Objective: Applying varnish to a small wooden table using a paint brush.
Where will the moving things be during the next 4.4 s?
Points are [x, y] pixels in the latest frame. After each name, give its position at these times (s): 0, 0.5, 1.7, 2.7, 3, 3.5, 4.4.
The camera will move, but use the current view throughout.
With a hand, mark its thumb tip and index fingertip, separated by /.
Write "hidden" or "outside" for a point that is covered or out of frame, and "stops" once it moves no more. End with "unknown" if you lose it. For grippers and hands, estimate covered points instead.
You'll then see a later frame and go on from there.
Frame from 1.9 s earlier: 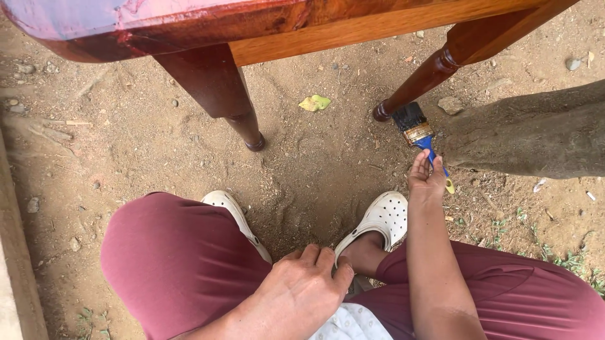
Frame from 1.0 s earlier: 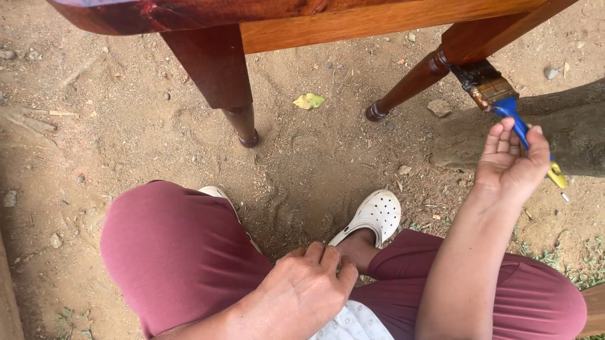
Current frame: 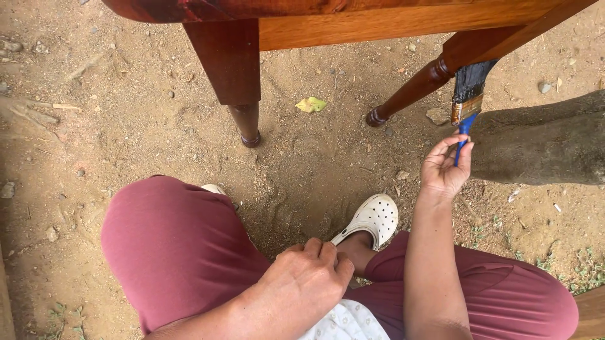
paint brush with blue handle: [467, 114] [437, 126] [405, 146] [409, 139] [411, 114] [413, 77] [395, 105]
left hand: [325, 286]/[331, 267] [325, 283]/[332, 264] [321, 276]/[329, 258] [390, 196]/[378, 176] [383, 176]/[388, 150] [388, 106]/[387, 87] [379, 126]/[379, 112]
right hand: [475, 142]/[470, 135] [447, 150]/[442, 146] [420, 162]/[417, 160] [394, 193]/[385, 164] [396, 181]/[388, 136] [363, 230]/[353, 200] [363, 235]/[352, 203]

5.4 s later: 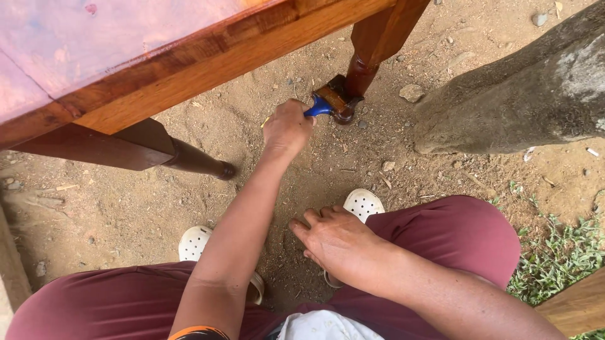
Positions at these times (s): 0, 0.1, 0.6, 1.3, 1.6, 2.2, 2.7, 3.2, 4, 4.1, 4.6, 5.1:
paint brush with blue handle: [324, 104] [325, 95] [323, 99] [323, 71] [329, 56] [300, 112] [287, 112] [254, 143] [221, 141] [228, 149] [247, 160] [252, 157]
left hand: [313, 119]/[306, 113] [313, 116]/[310, 114] [311, 118]/[304, 115] [302, 106]/[298, 87] [303, 93]/[302, 75] [289, 137]/[287, 138] [274, 170]/[268, 162] [266, 332]/[260, 301] [279, 325]/[273, 308] [278, 328]/[271, 307] [264, 332]/[261, 309] [250, 333]/[245, 299]
right hand: [309, 255]/[298, 226] [310, 256]/[296, 225] [310, 258]/[296, 225] [308, 258]/[290, 223] [307, 259]/[292, 224] [306, 199]/[305, 182] [283, 137]/[276, 134] [257, 159]/[249, 151] [220, 153]/[209, 140] [228, 160]/[217, 147] [255, 172]/[249, 155] [269, 164]/[264, 152]

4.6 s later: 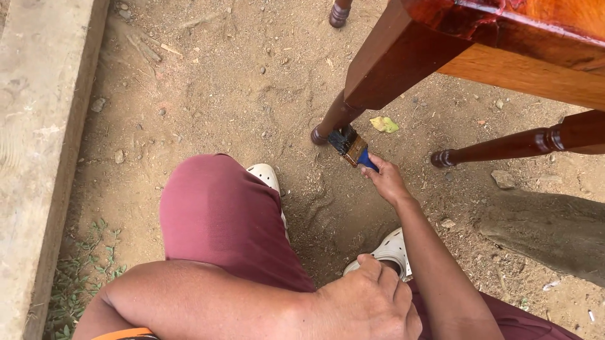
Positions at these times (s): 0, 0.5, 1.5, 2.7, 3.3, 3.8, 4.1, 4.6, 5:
paint brush with blue handle: [360, 154] [362, 154] [383, 155] [410, 143] [368, 148] [354, 157] [356, 159] [403, 145] [435, 158]
left hand: [396, 326]/[392, 303] [391, 320]/[390, 286] [387, 325]/[386, 287] [381, 307]/[384, 283] [388, 319]/[388, 282] [387, 315]/[388, 281] [385, 314]/[386, 278] [380, 305]/[394, 277] [380, 311]/[395, 283]
right hand: [361, 169]/[363, 151] [375, 170]/[374, 157] [393, 173]/[391, 162] [406, 162]/[405, 144] [364, 163]/[362, 151] [356, 173]/[360, 159] [362, 176]/[363, 167] [411, 170]/[414, 151] [442, 182]/[447, 159]

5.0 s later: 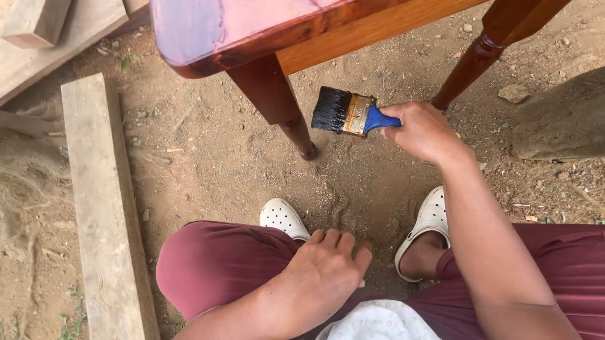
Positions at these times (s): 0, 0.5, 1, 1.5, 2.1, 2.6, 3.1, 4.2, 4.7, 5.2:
paint brush with blue handle: [366, 116] [346, 79] [329, 109] [337, 82] [349, 96] [358, 123] [367, 207] [162, 208] [213, 160] [201, 157]
left hand: [358, 280]/[363, 249] [365, 281]/[363, 250] [361, 281]/[360, 247] [360, 282]/[361, 246] [339, 275]/[351, 246] [337, 276]/[346, 250] [353, 270]/[341, 248] [186, 225]/[186, 211] [215, 190]/[199, 170] [207, 184]/[185, 164]
right hand: [384, 133]/[379, 109] [364, 102]/[350, 80] [344, 124]/[331, 115] [345, 102]/[333, 94] [358, 117]/[348, 104] [368, 143]/[361, 132] [364, 217]/[343, 197] [338, 217]/[319, 187] [378, 201]/[357, 190] [368, 239]/[353, 230]

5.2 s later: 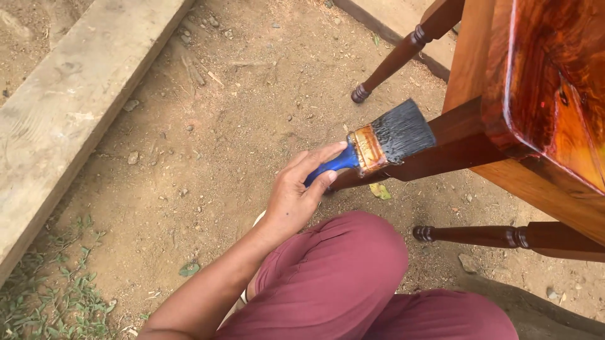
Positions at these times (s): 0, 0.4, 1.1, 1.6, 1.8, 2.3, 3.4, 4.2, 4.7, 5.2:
paint brush with blue handle: [359, 153] [413, 134] [348, 160] [402, 136] [370, 150] [396, 128] [321, 163] [346, 148] [333, 142] [399, 124]
left hand: [334, 173]/[340, 144] [375, 155]/[390, 128] [328, 171]/[338, 155] [366, 156]/[379, 130] [341, 167]/[356, 146] [365, 149]/[379, 125] [305, 167]/[308, 161] [322, 154]/[340, 141] [302, 150]/[325, 132] [362, 142]/[375, 116]
right hand: [413, 327]/[400, 309] [425, 285]/[424, 270] [418, 324]/[412, 308] [401, 324]/[394, 303] [396, 307]/[390, 289] [392, 308]/[389, 290] [393, 309]/[388, 289] [391, 306]/[385, 291] [385, 305]/[383, 293] [383, 305]/[381, 289]

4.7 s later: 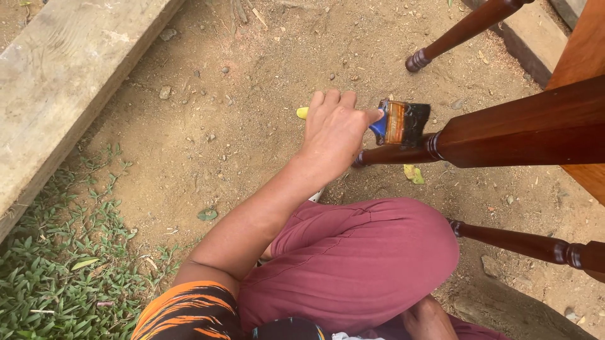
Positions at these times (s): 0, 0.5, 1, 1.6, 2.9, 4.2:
paint brush with blue handle: [386, 123] [480, 110] [480, 113] [428, 154] [447, 253] outside
left hand: [350, 128]/[380, 111] [425, 126]/[451, 96] [422, 136]/[447, 109] [396, 173]/[407, 145] [418, 263]/[422, 234] outside
right hand: [402, 305]/[402, 292] [400, 305]/[400, 288] [400, 303]/[395, 284] [397, 301]/[399, 280] [396, 324]/[408, 298] [364, 312]/[373, 284]

